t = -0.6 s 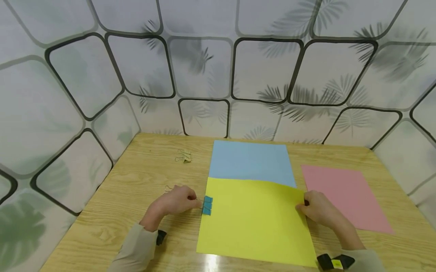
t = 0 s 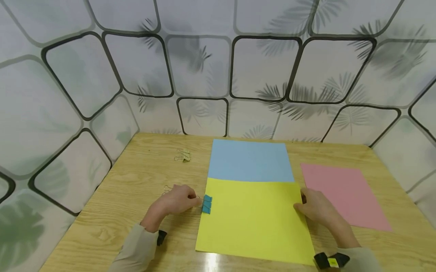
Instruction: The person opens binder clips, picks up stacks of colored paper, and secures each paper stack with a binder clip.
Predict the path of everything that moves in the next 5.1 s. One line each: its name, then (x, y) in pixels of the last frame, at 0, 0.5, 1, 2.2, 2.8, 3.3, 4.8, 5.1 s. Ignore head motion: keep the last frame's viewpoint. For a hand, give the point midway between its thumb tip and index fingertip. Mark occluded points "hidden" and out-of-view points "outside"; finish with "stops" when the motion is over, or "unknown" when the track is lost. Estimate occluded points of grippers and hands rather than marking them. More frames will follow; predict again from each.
right hand: (297, 204) (297, 197) (294, 202) (288, 186) (270, 160) (265, 156) stops

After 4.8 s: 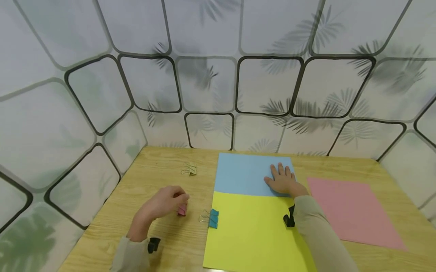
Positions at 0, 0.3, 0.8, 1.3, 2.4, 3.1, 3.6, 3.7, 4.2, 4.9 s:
pink binder clip: (182, 210) (182, 207) (179, 207) (179, 207) (184, 197) (188, 177) (186, 179) (190, 176) (185, 175) (190, 179)
left hand: (189, 197) (182, 194) (173, 194) (169, 204) (177, 193) (182, 177) (186, 180) (187, 179) (184, 175) (189, 179)
right hand: (269, 171) (269, 171) (268, 171) (268, 171) (268, 171) (273, 171) (279, 170) (283, 170) (288, 171) (289, 170)

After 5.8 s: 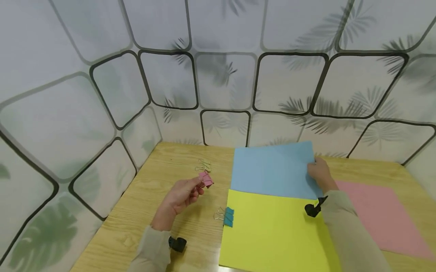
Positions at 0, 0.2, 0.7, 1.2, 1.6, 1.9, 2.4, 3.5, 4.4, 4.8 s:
blue paper stack: (275, 171) (274, 168) (281, 163) (284, 172) (278, 181) (274, 185) (271, 188) (270, 190) (274, 182) (283, 166)
pink binder clip: (206, 180) (207, 180) (209, 181) (211, 184) (213, 186) (215, 188) (215, 190) (216, 193) (216, 182) (217, 160)
left hand: (204, 182) (204, 182) (206, 185) (208, 187) (210, 189) (210, 191) (211, 193) (211, 196) (210, 180) (210, 159)
right hand: (313, 160) (314, 157) (323, 158) (327, 168) (320, 173) (315, 174) (312, 174) (312, 172) (318, 167) (327, 159)

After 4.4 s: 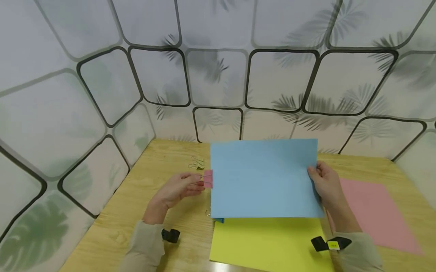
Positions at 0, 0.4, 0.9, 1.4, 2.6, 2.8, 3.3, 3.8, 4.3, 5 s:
blue paper stack: (265, 179) (272, 163) (277, 163) (279, 163) (276, 165) (276, 165) (274, 165) (274, 166) (272, 165) (269, 159)
pink binder clip: (208, 179) (208, 158) (213, 158) (214, 159) (217, 160) (217, 160) (218, 160) (218, 161) (220, 161) (226, 154)
left hand: (201, 177) (201, 156) (206, 156) (207, 156) (209, 157) (209, 157) (210, 158) (211, 159) (212, 156) (219, 152)
right hand: (309, 164) (317, 156) (324, 155) (325, 155) (322, 156) (321, 156) (320, 156) (321, 157) (319, 157) (311, 151)

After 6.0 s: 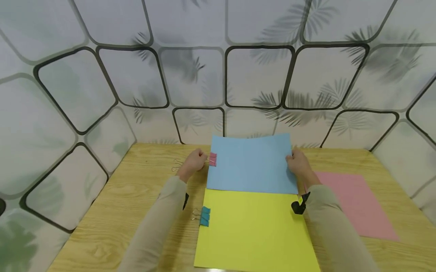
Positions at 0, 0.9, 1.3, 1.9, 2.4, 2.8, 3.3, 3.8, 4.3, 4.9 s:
left hand: (205, 157) (208, 158) (208, 158) (206, 158) (202, 158) (208, 167) (219, 172) (218, 175) (215, 174) (208, 173)
right hand: (289, 155) (285, 159) (285, 159) (287, 157) (293, 158) (291, 165) (275, 174) (269, 179) (269, 180) (282, 176)

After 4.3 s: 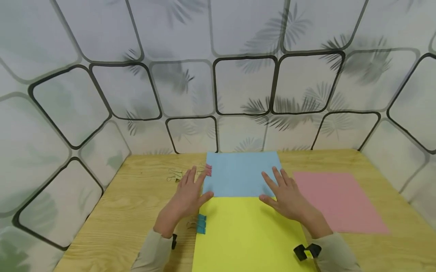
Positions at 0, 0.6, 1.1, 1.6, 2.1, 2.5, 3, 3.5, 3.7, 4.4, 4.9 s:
yellow binder clip: (178, 176) (178, 176) (178, 176) (178, 176) (178, 176) (178, 176) (178, 176) (178, 176) (178, 176) (178, 175) (174, 164)
left hand: (209, 181) (202, 180) (195, 176) unknown
right hand: (262, 184) (274, 179) (307, 173) (327, 182) (327, 192) stops

